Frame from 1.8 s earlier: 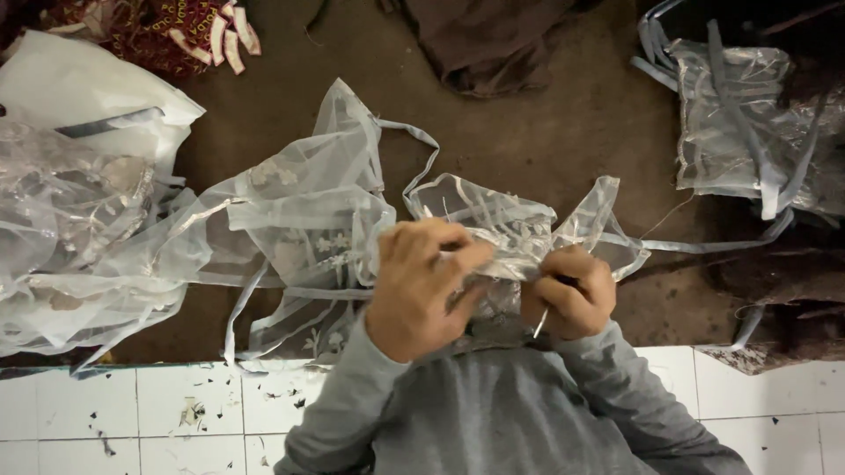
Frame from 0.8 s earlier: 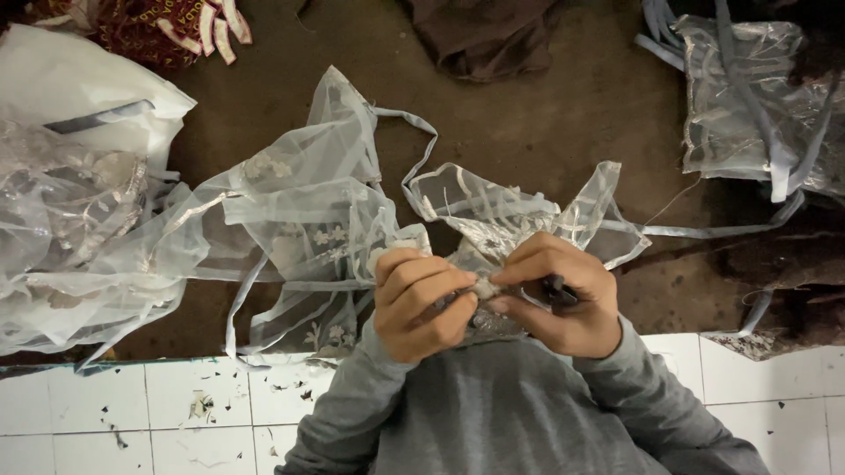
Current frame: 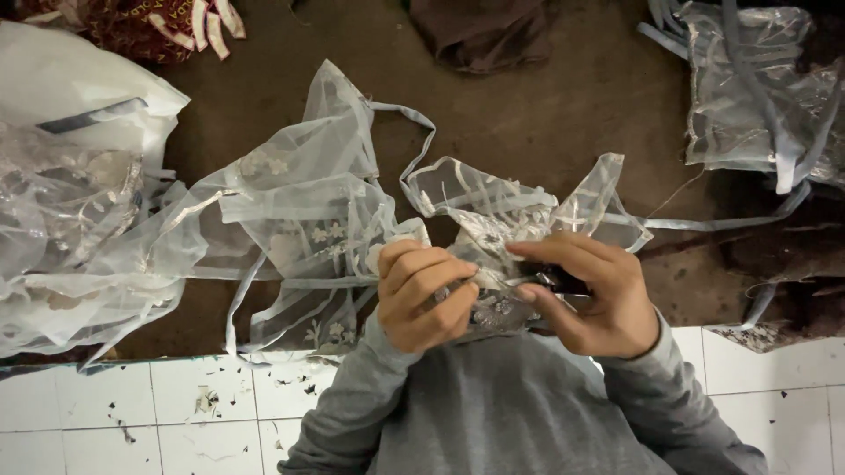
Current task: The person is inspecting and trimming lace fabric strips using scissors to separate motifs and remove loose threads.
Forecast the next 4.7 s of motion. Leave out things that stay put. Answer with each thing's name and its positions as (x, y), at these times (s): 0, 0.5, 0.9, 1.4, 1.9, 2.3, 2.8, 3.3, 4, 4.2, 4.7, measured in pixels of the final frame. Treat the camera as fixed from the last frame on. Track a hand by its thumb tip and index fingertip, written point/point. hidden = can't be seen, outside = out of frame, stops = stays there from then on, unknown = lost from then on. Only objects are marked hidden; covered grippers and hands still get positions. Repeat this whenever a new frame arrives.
sheer grey embroidered lace piece with ties: (494, 248) (490, 247) (490, 248) (491, 247) (490, 257) (500, 282) (507, 264) (501, 272) (400, 277) (391, 269) (381, 219)
dark blue thread snips: (548, 277) (541, 278) (544, 280) (540, 279) (542, 284) (750, 202) (770, 163) outside (743, 222) (681, 227) (555, 238)
left hand: (475, 279)/(482, 292) (475, 288)/(484, 292) (476, 283)/(486, 295) (474, 285)/(484, 293) (480, 279)/(488, 283) (368, 256)/(351, 254) (296, 234)/(266, 235) (170, 242)/(139, 161) (303, 332)/(294, 308) (377, 335)/(374, 267) (475, 241)/(476, 231)
right hand: (515, 287)/(512, 249) (509, 293)/(512, 264) (501, 287)/(507, 267) (503, 301)/(507, 271) (490, 310)/(498, 270) (703, 198)/(689, 213) (726, 178)/(728, 138) outside (697, 242)/(689, 218) (651, 217)/(652, 156) (522, 240)/(517, 241)

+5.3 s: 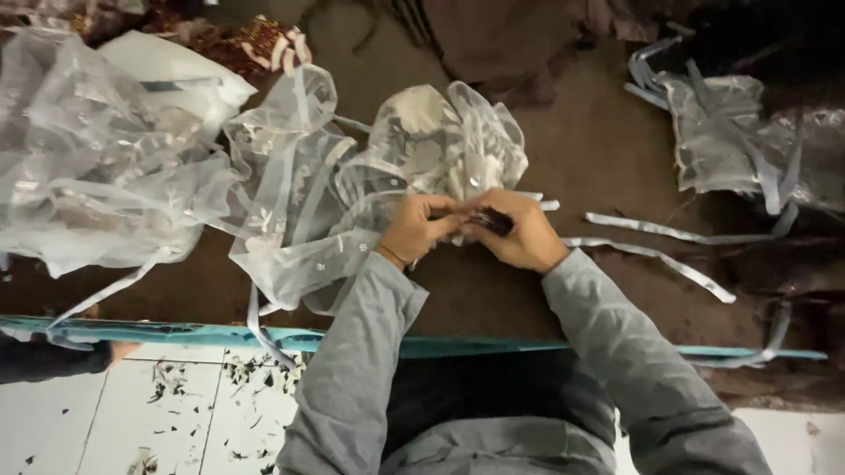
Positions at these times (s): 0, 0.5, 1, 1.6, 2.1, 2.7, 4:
sheer grey embroidered lace piece with ties: (396, 172) (405, 171) (408, 177) (441, 202) (439, 196) (456, 190) (437, 202)
dark blue thread snips: (491, 219) (533, 177) (519, 226) (683, 167) hidden hidden hidden
left hand: (468, 218)/(470, 214) (474, 228)/(481, 203) (478, 228)/(483, 211) (296, 221)/(303, 234) (266, 215)/(263, 202) (521, 252)/(516, 240) (376, 170)/(367, 173)
right hand: (461, 226)/(462, 210) (510, 180)/(510, 180) (493, 234)/(496, 226) (652, 154)/(656, 180) (640, 149)/(643, 174) (607, 171)/(639, 128) (515, 242)/(515, 222)

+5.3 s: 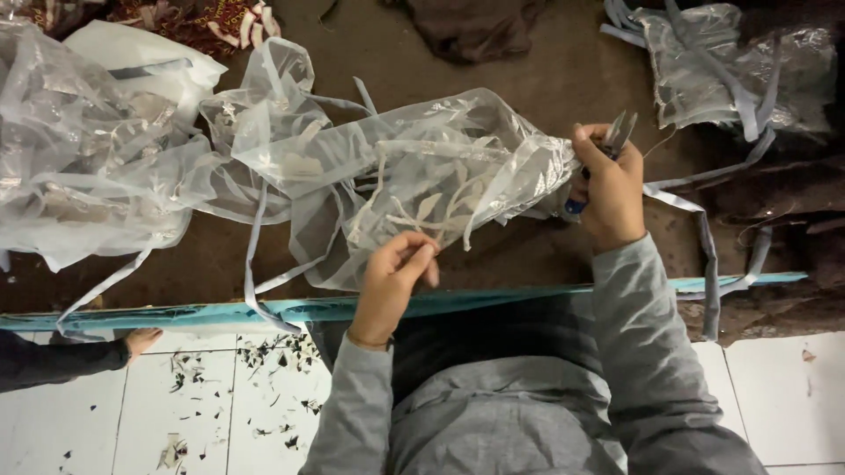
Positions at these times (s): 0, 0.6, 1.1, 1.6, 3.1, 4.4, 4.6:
sheer grey embroidered lace piece with ties: (422, 178) (403, 187) (443, 153) (428, 83) (456, 218) (447, 215) (483, 219)
dark blue thread snips: (605, 156) hidden hidden hidden hidden (624, 193) (625, 195)
left hand: (431, 247)/(442, 246) (368, 265)/(339, 238) (181, 158)/(180, 112) (75, 75)/(71, 88) (466, 252)/(454, 233) (480, 268)/(479, 262) (499, 225)/(505, 206)
right hand: (578, 129)/(577, 139) (472, 244)/(521, 151) (785, 137)/(805, 104) (844, 98)/(809, 18) (595, 186)/(582, 181) (660, 174)/(623, 151) (659, 175)/(629, 153)

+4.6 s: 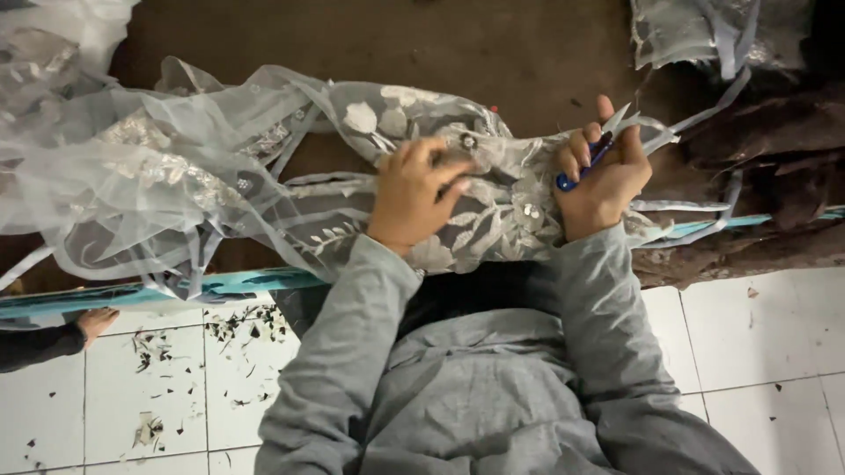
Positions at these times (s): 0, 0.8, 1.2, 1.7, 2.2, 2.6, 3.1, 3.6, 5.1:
sheer grey embroidered lace piece with ties: (449, 178) (413, 196) (426, 200) (416, 207) (456, 230) (471, 248) (485, 263) (490, 271) (462, 275)
dark blue thread snips: (597, 148) (569, 147) (556, 147) (494, 167) (540, 199) (573, 261) (558, 282) (566, 287) (640, 218)
left hand: (466, 184)/(473, 163) (369, 73)/outside (354, 137)/(352, 128) (338, 157)/(347, 190) (469, 243)/(467, 182) (472, 244)/(483, 232) (475, 265)/(493, 245) (478, 267)/(498, 250) (425, 308)/(393, 298)
right hand: (632, 125)/(602, 101) (568, 109)/(579, 102) (539, 153)/(550, 142) (466, 190)/(464, 165) (491, 211)/(488, 212) (524, 259)/(522, 215) (513, 272)/(525, 259) (512, 287)/(531, 262) (575, 234)/(593, 221)

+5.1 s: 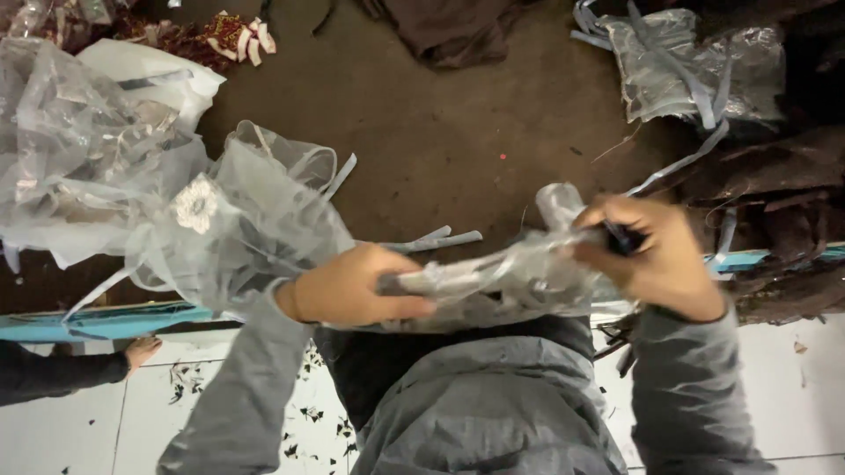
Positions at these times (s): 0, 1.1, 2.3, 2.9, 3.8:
sheer grey embroidered lace piece with ties: (462, 280) (457, 258) (457, 129) (433, 109) (455, 142)
dark blue thread snips: (618, 237) (732, 210) hidden hidden (577, 101)
left hand: (433, 312)/(407, 305) (306, 284)/(270, 308) (189, 117)/(180, 137) (260, 160)/(250, 158) (337, 187)/(309, 133)
right hand: (565, 253)/(578, 241) (662, 223)/(677, 203) unknown

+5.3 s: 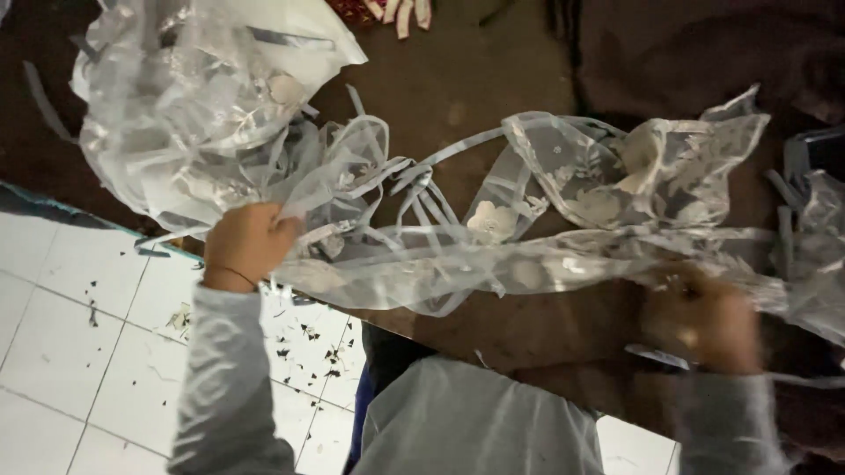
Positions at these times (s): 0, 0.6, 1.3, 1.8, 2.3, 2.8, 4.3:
sheer grey embroidered lace piece with ties: (488, 231) (614, 147) (581, 223) (578, 243) (569, 237) (561, 235) (568, 259)
dark blue thread snips: hidden hidden (676, 293) (629, 283) (593, 263) (578, 252) (594, 280)
left hand: (301, 218)/(290, 237) (344, 54)/(346, 70) (556, 236)/(556, 232) (569, 220)/(572, 220) (565, 213)/(570, 212) (568, 212)/(574, 209) (595, 231)/(598, 231)

